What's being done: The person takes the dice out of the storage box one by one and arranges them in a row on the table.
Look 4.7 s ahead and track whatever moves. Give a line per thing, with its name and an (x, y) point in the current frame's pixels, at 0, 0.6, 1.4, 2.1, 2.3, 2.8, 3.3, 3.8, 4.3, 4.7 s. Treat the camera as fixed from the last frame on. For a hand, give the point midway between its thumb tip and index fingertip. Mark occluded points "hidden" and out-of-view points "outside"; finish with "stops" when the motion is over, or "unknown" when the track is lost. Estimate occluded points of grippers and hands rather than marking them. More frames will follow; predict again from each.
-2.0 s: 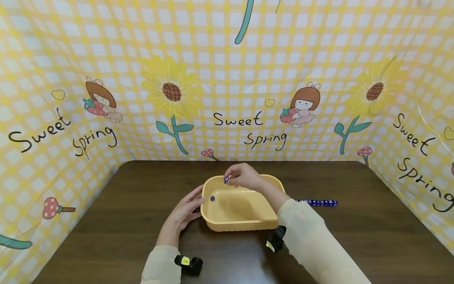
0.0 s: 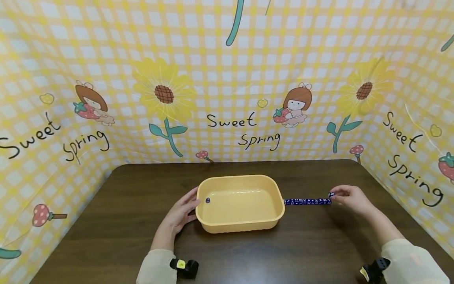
right hand: (321, 194) (325, 198) (324, 200) (329, 199) (332, 192) (314, 168) (290, 156) (267, 157) (240, 162) (219, 173)

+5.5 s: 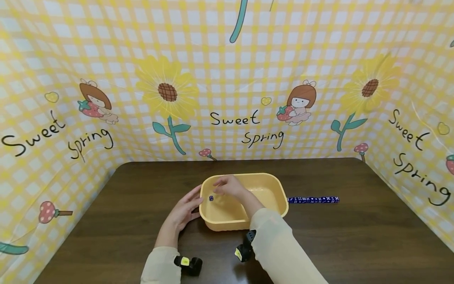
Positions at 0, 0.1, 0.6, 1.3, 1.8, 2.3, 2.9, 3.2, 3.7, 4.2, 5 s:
blue die with white dots: (211, 198) (211, 198) (211, 198) (211, 198) (211, 199) (213, 197) (218, 185) (227, 177) (246, 167) (283, 162) (333, 177)
right hand: (207, 187) (206, 190) (205, 196) (204, 199) (204, 199) (206, 199) (211, 185) (219, 177) (237, 167) (275, 163) (325, 176)

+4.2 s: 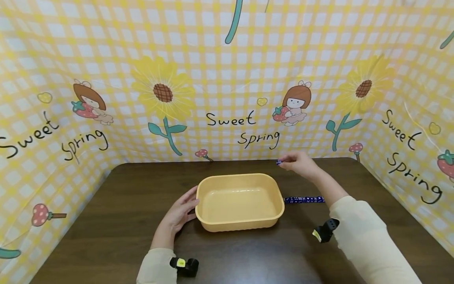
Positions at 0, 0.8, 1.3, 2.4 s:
blue die with white dots: (279, 163) (328, 177) (338, 190) (338, 198)
right hand: (271, 163) (320, 176) (329, 191) (328, 199)

